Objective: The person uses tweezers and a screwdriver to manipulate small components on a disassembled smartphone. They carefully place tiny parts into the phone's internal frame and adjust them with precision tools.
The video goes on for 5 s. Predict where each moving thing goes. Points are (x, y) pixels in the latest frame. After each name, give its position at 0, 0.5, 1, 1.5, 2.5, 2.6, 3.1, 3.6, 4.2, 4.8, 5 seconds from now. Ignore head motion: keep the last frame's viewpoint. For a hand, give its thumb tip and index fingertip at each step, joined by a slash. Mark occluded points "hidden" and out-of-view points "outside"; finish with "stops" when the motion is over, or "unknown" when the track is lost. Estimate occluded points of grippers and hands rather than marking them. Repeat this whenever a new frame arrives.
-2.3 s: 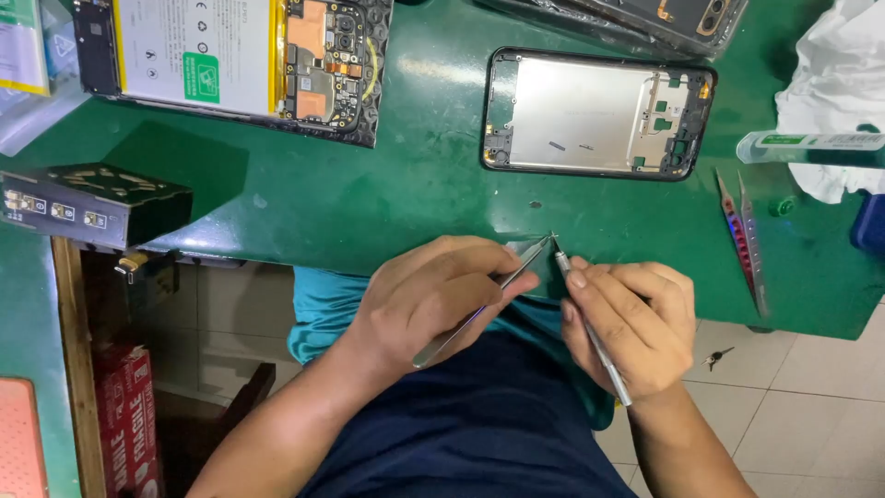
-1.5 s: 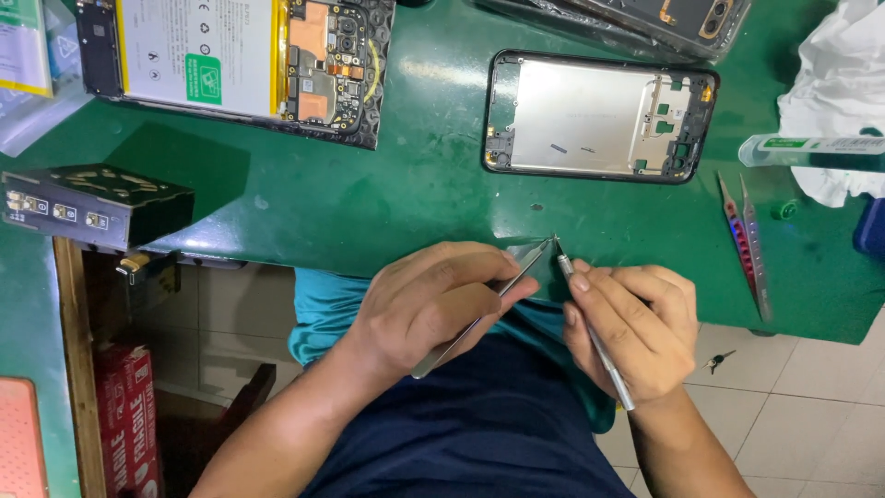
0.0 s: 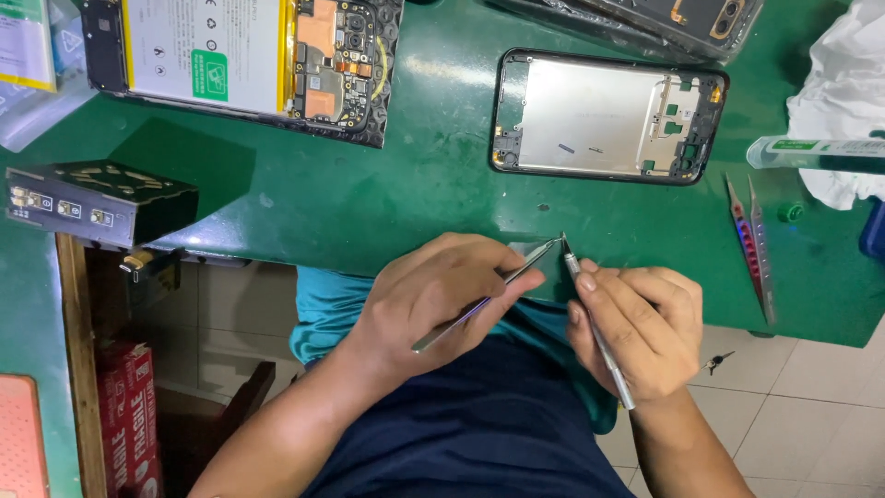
silver tweezers: (484, 299) (480, 285) (490, 315) (489, 312) (492, 309) (486, 303) (487, 298) (494, 311) (398, 332) (339, 366) (301, 382)
silver precision knife: (597, 326) (597, 325) (598, 327) (595, 326) (603, 328) (603, 329) (599, 328) (624, 331) (677, 350) outside outside
left hand: (539, 285)/(493, 302) (536, 281)/(499, 272) (541, 295)/(499, 301) (542, 292)/(500, 297) (543, 294)/(499, 298) (541, 289)/(494, 299) (541, 287)/(499, 295) (544, 294)/(500, 297) (465, 303)/(455, 309) (472, 412)/(374, 386) (425, 396)/(332, 393)
right hand: (576, 300)/(579, 282) (576, 298)/(580, 281) (576, 299)/(579, 281) (575, 297)/(576, 283) (585, 303)/(587, 283) (583, 303)/(584, 286) (576, 300)/(580, 284) (603, 311)/(609, 291) (651, 332)/(654, 319) outside/(518, 490) outside

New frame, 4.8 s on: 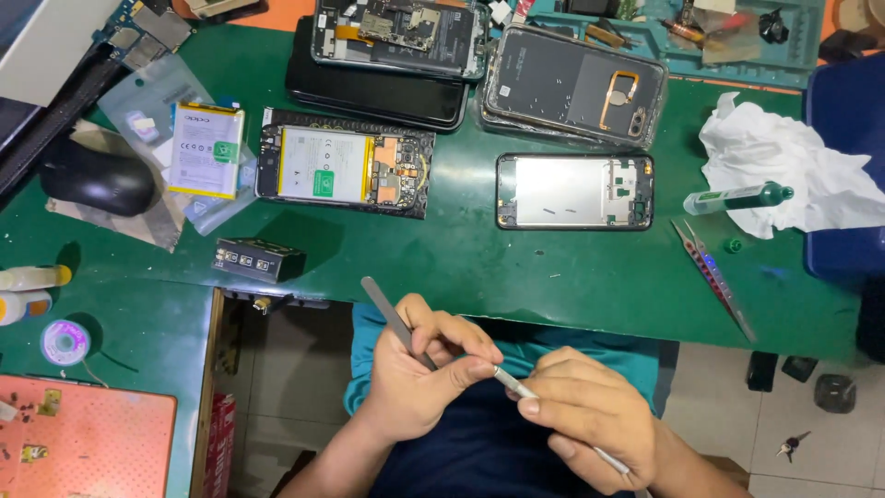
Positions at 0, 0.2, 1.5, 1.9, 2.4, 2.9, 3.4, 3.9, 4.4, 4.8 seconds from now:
silver tweezers: (405, 332) (383, 339) (410, 264) (443, 275) (470, 264) (470, 261) (473, 264) (473, 271) (463, 274) (454, 275)
silver precision knife: (567, 426) (576, 422) (569, 191) (559, 235) (599, 276) (568, 283) (581, 282) (570, 278) (566, 250) (549, 229)
left hand: (491, 362)/(426, 347) (459, 349)/(402, 348) (451, 280)/(423, 258) (474, 282)/(449, 262) (497, 269)/(473, 254) (496, 269)/(476, 249) (499, 268)/(479, 251) (500, 272)/(477, 258) (492, 273)/(470, 261) (486, 273)/(461, 264)
right hand: (559, 442)/(525, 410) (591, 454)/(549, 413) (570, 208)/(563, 214) (553, 251)/(549, 275) (571, 284)/(588, 300) (548, 287)/(560, 297) (554, 291)/(563, 299) (564, 282)/(558, 292) (542, 266)/(547, 273) (538, 238)/(534, 255)

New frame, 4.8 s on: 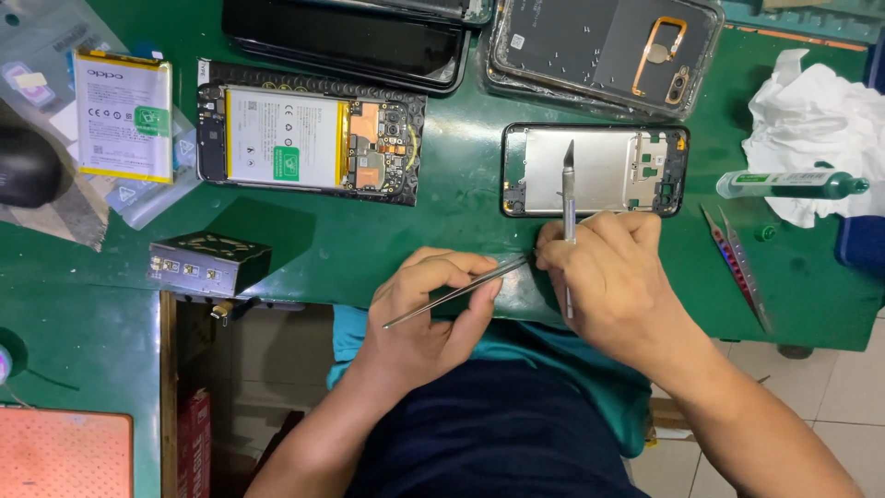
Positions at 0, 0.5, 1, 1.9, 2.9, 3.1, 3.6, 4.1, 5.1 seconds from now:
silver tweezers: (456, 292) (472, 296) stops
silver precision knife: (570, 230) (570, 218) (650, 269) (573, 320) stops
left hand: (495, 287)/(466, 281) (503, 291)/(474, 280) (503, 287)/(484, 289) (501, 285)/(480, 295) (504, 280)/(477, 279) (502, 281)/(477, 284) (502, 281)/(479, 287) (505, 282)/(484, 289) (505, 283)/(486, 295)
right hand: (556, 238)/(551, 262) (567, 244)/(550, 252) (621, 307)/(606, 268) (564, 324)/(561, 300) stops

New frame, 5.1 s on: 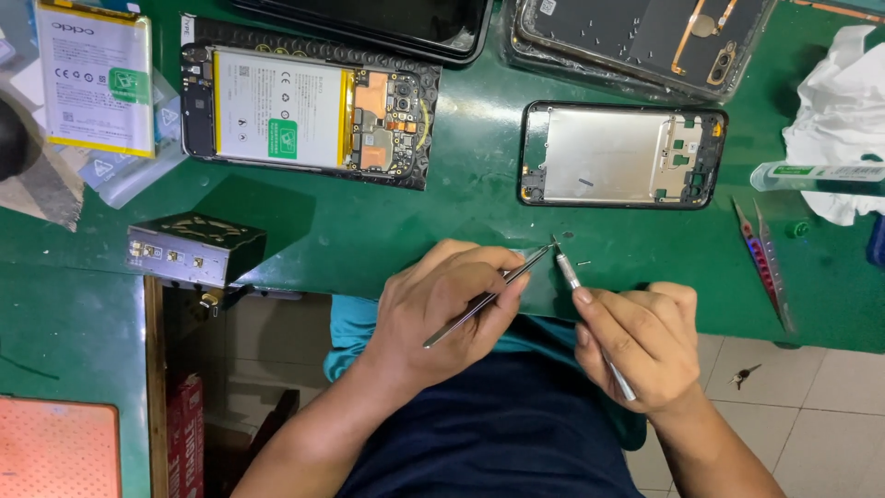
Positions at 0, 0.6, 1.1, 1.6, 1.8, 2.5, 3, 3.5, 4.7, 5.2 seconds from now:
silver precision knife: (592, 320) (592, 318) (593, 319) (592, 319) (592, 320) (597, 318) (595, 320) (591, 320) (596, 320) (720, 337)
small black box with ports: (196, 249) (196, 249) (196, 249) (196, 249) (196, 249) (196, 249) (196, 249) (196, 249) (196, 249) (179, 267)
right hand: (583, 326)/(580, 300) (584, 323)/(579, 297) (585, 324)/(580, 298) (585, 324)/(580, 298) (586, 326)/(579, 298) (588, 324)/(584, 297) (586, 324)/(581, 300) (582, 325)/(578, 298) (586, 326)/(583, 299) (695, 367)/(694, 326)

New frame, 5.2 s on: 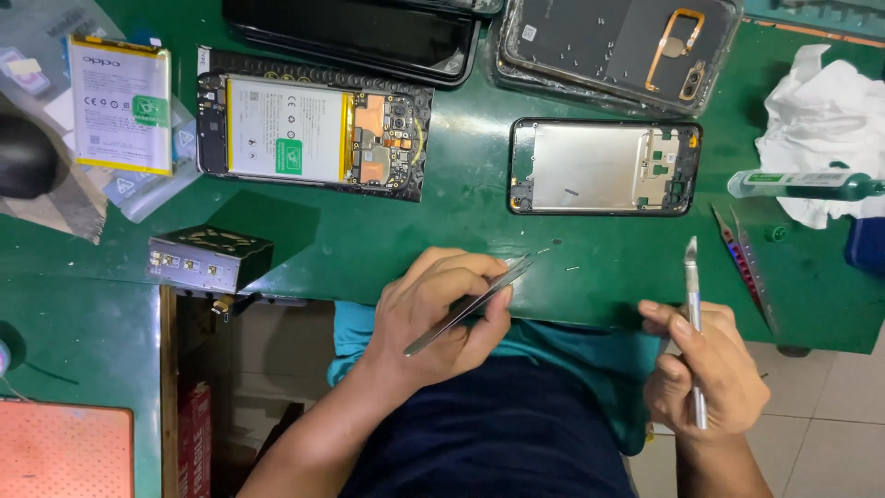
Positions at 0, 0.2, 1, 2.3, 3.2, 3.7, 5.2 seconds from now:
silver tweezers: (470, 304) (424, 314) (115, 260) (394, 225) stops
silver precision knife: (696, 332) (635, 331) (592, 290) (209, 222) stops
black phone frame with silver plate: (604, 167) (604, 167) (604, 167) (604, 167) (604, 167) (600, 165) (575, 265)
small black box with ports: (194, 271) (188, 278) (162, 304) (43, 284) stops
left hand: (507, 293)/(479, 296) (454, 314)/(459, 305) (212, 306)/(128, 334) (437, 251)/(453, 214) (650, 267)/(636, 263) (598, 258)/(601, 246) (524, 264)/(530, 205)
right hand: (674, 361)/(672, 322) (610, 343)/(602, 326) (551, 377)/(559, 329) (679, 289)/(672, 285) (690, 293)/(685, 290) (701, 226)/(700, 219) (670, 330)/(685, 336)

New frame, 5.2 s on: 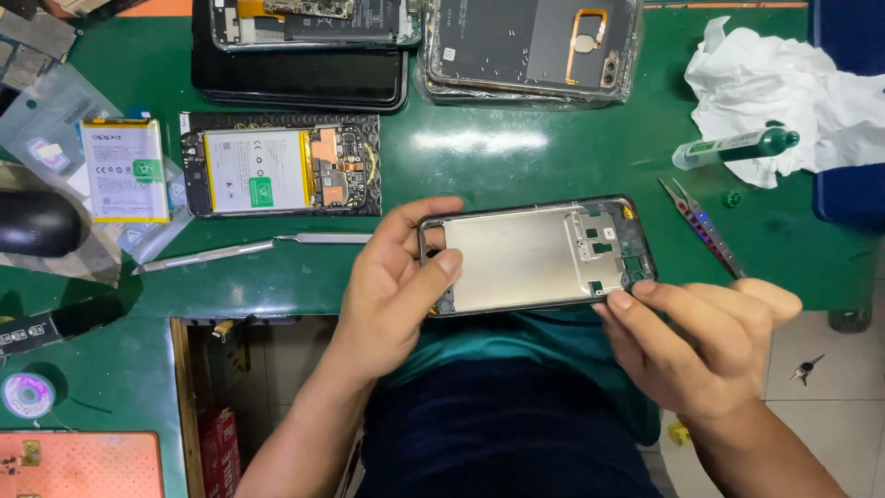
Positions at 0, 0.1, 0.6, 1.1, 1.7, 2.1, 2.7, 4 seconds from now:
black phone frame with silver plate: (535, 256) (537, 256) (493, 338) (484, 312) (476, 308) stops
tiny silver strip part: (500, 249) (500, 249) (500, 249) (500, 249) (564, 244) (609, 240) (529, 274) hidden
left hand: (453, 255)/(457, 203) (446, 255)/(456, 206) (473, 394)/(460, 342) (444, 317)/(468, 320) (443, 344)/(467, 315) (443, 346)/(467, 313) (434, 340)/(465, 308) (455, 336)/(463, 308)
right hand: (608, 301)/(616, 304) (611, 301)/(617, 303) (553, 369)/(554, 369) (558, 265)/(548, 251) (489, 236)/(499, 238) (614, 233)/(613, 233) (527, 272)/(531, 267) (696, 238)/(723, 215)

